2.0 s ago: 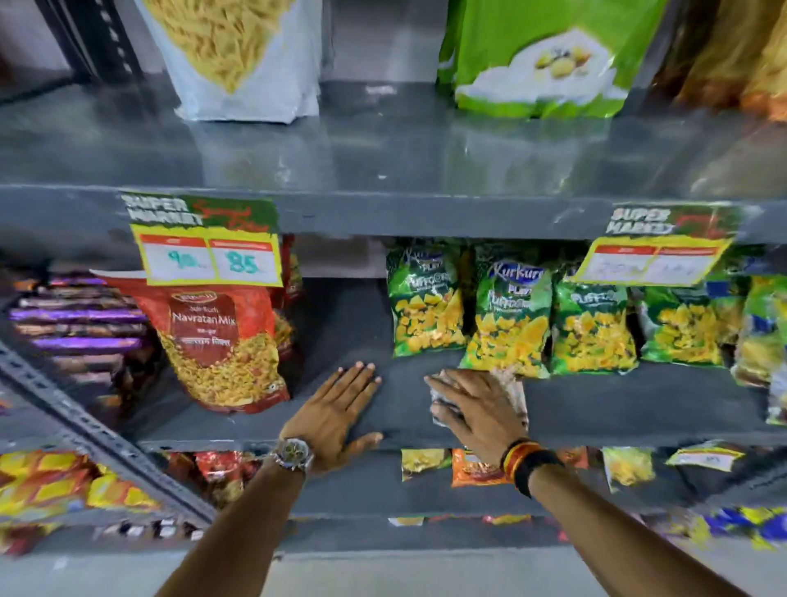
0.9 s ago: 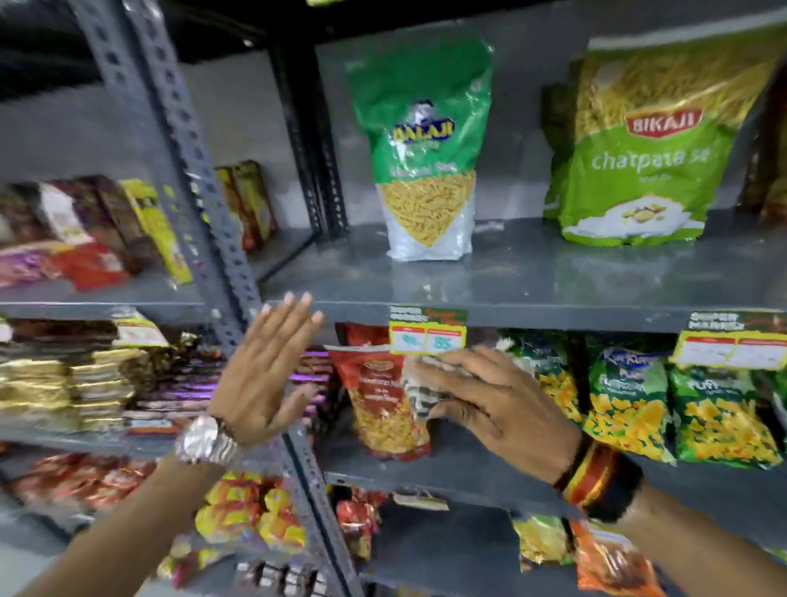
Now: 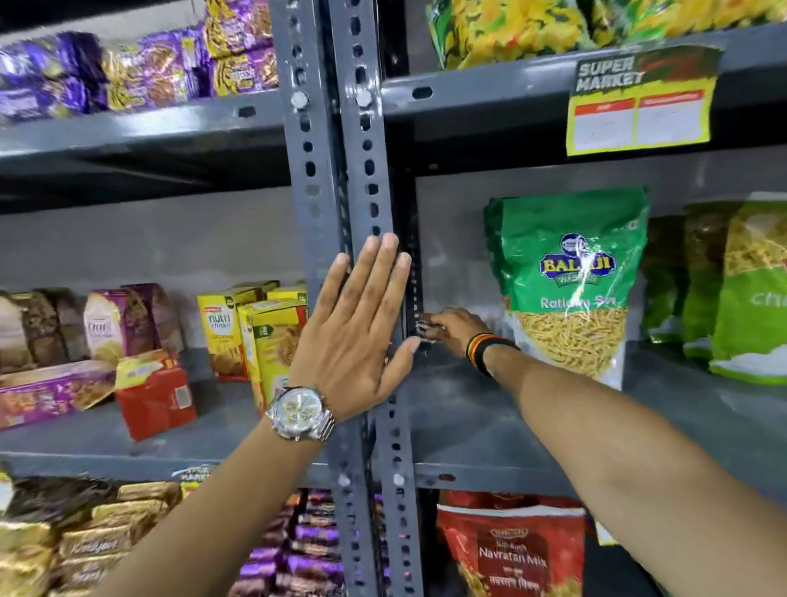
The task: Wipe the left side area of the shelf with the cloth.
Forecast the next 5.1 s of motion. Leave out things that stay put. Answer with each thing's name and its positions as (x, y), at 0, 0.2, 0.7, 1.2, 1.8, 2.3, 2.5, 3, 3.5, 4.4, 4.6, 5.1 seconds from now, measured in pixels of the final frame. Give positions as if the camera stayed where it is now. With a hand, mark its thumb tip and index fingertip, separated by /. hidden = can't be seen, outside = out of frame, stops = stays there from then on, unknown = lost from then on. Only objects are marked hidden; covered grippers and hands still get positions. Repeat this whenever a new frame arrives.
checkered cloth: (428, 329) (431, 338) (423, 384) (413, 396) (419, 418) (427, 339) (433, 335) (437, 375) (472, 401) (488, 422) (558, 429) (559, 417)
left hand: (413, 328)/(394, 253) (413, 327)/(395, 253) (414, 326)/(395, 251) (414, 326)/(396, 251) (416, 324)/(396, 251) (418, 328)/(389, 259) (414, 329)/(389, 260) (417, 329)/(388, 261) (422, 348)/(388, 280) (415, 374)/(388, 309) (424, 376)/(389, 309) (543, 464)/(484, 407)
right hand: (421, 330)/(420, 322) (427, 340)/(422, 330) (422, 386)/(403, 375) (414, 402)/(395, 390) (417, 424)/(397, 414) (429, 340)/(416, 326) (431, 336)/(421, 328) (438, 377)/(426, 368) (477, 403)/(459, 389) (495, 429)/(471, 412) (570, 434)/(536, 411) (564, 421)/(537, 402)

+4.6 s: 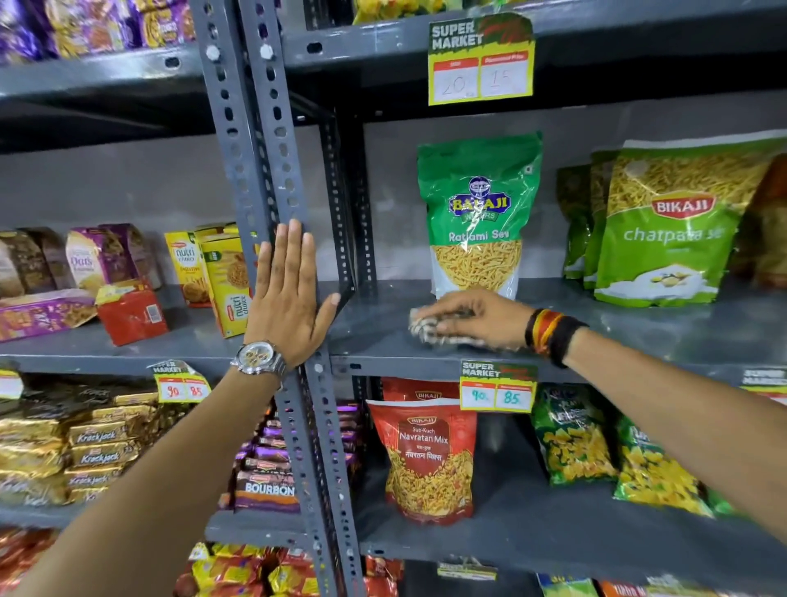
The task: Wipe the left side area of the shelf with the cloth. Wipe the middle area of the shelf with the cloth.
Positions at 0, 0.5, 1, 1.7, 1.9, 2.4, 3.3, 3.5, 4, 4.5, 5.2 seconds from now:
checkered cloth: (435, 329) (447, 325) (488, 324) (566, 333) (576, 287) (528, 265) (548, 324) (573, 303) (537, 332) (553, 331) (661, 289)
left hand: (333, 288)/(303, 235) (422, 354)/(397, 321) (421, 355)/(396, 323) (463, 362)/(455, 326) (502, 358)/(497, 325) (494, 360)/(488, 328) (504, 358)/(487, 330) (505, 359)/(485, 332) (485, 360)/(457, 327) (486, 360)/(453, 338) (583, 363)/(540, 326)
right hand: (442, 331)/(422, 316) (449, 327)/(433, 314) (493, 325)/(476, 315) (568, 335)/(547, 323) (575, 282)/(562, 271) (525, 261)/(519, 257) (554, 328)/(538, 315) (566, 298)/(553, 287) (541, 333)/(523, 318) (548, 332)/(529, 313) (662, 291)/(646, 275)

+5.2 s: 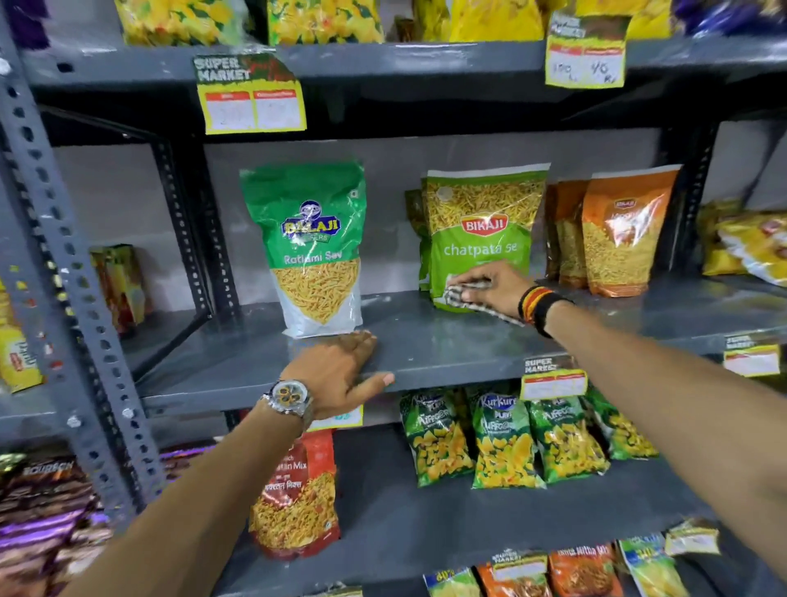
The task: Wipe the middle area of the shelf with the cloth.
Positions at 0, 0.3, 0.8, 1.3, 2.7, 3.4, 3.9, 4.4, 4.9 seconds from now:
checkered cloth: (467, 298) (434, 314) (474, 347) (495, 352) (557, 310) (584, 341) (562, 280) (512, 276) (525, 289)
left hand: (391, 373)/(370, 340) (424, 369)/(402, 333) (428, 369)/(404, 334) (431, 371)/(402, 336) (512, 355)/(464, 326) (505, 360)/(462, 329) (573, 354)/(527, 319) (562, 354)/(528, 318) (567, 353)/(524, 323)
right hand: (467, 300)/(456, 287) (439, 316)/(426, 306) (485, 345)/(465, 335) (502, 351)/(484, 341) (558, 311)/(544, 303) (594, 345)/(573, 334) (561, 281)/(552, 273) (516, 276)/(509, 269) (527, 291)/(517, 285)

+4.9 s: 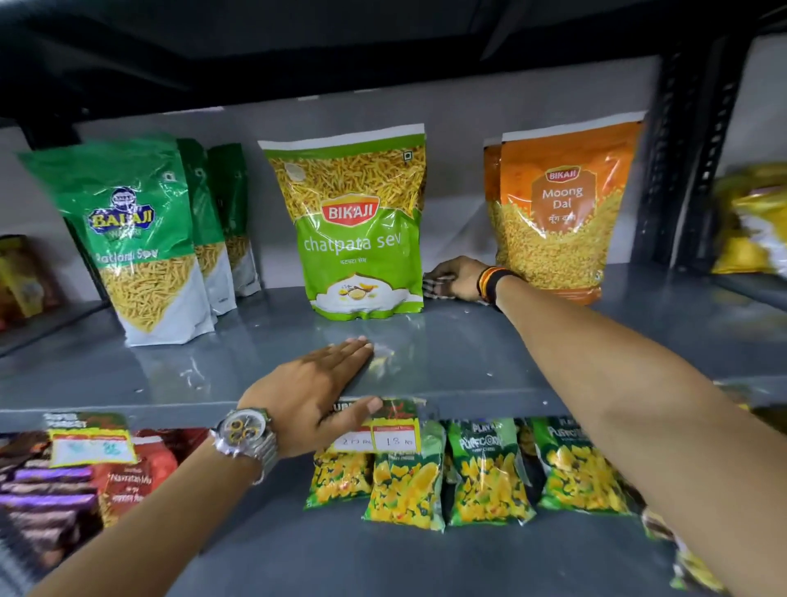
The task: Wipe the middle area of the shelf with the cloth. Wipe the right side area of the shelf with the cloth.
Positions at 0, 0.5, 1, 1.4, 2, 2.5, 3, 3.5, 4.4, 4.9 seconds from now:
checkered cloth: (438, 288) (461, 307) (461, 378) (501, 275) (539, 378) (587, 383) (605, 297) (643, 354) (741, 298) (725, 307)
left hand: (377, 399)/(370, 343) (375, 399)/(368, 342) (375, 400)/(366, 344) (462, 392)/(434, 332) (466, 405)/(435, 337) (473, 409)/(433, 339) (598, 397)/(535, 323) (587, 398)/(535, 326) (647, 387)/(586, 320) (649, 387)/(586, 319)
right hand: (437, 292)/(432, 283) (457, 313)/(445, 299) (469, 387)/(451, 361) (501, 280)/(486, 264) (559, 379)/(527, 363) (599, 387)/(565, 365) (602, 295)/(580, 284) (662, 355)/(629, 341) (759, 289)/(736, 282) (734, 305)/(708, 293)

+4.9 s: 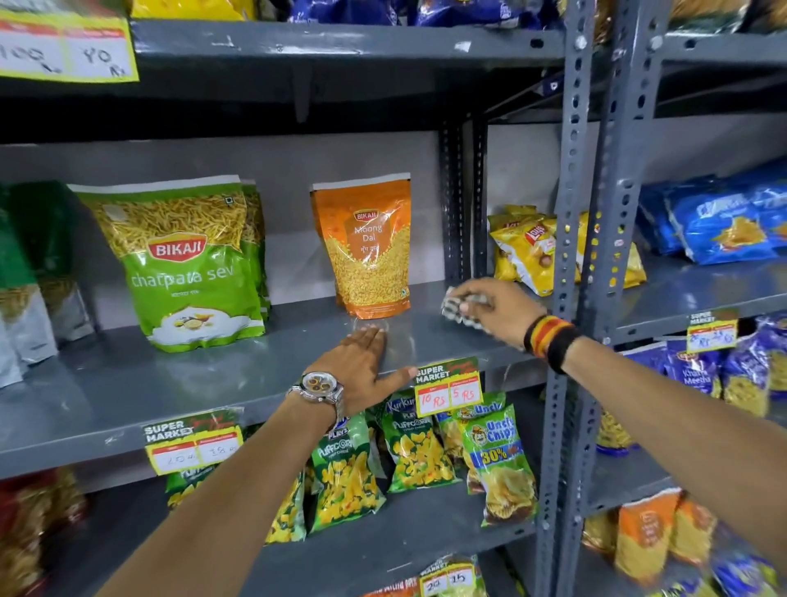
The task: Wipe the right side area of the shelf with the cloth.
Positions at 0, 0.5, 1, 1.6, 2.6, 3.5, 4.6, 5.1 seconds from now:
checkered cloth: (461, 308) (455, 267) (440, 279) (433, 309) (450, 317) (470, 315) (468, 294) (455, 362)
left hand: (413, 369)/(383, 326) (413, 367)/(387, 321) (415, 363)/(389, 314) (415, 368)/(386, 326) (414, 371)/(384, 327) (412, 369)/(385, 327) (412, 370)/(384, 325) (401, 391)/(373, 348)
right hand: (465, 305)/(453, 299) (454, 264)/(449, 260) (438, 278)/(437, 278) (436, 312)/(423, 305) (448, 318)/(438, 306) (470, 312)/(462, 301) (468, 292)/(468, 289) (456, 369)/(442, 345)

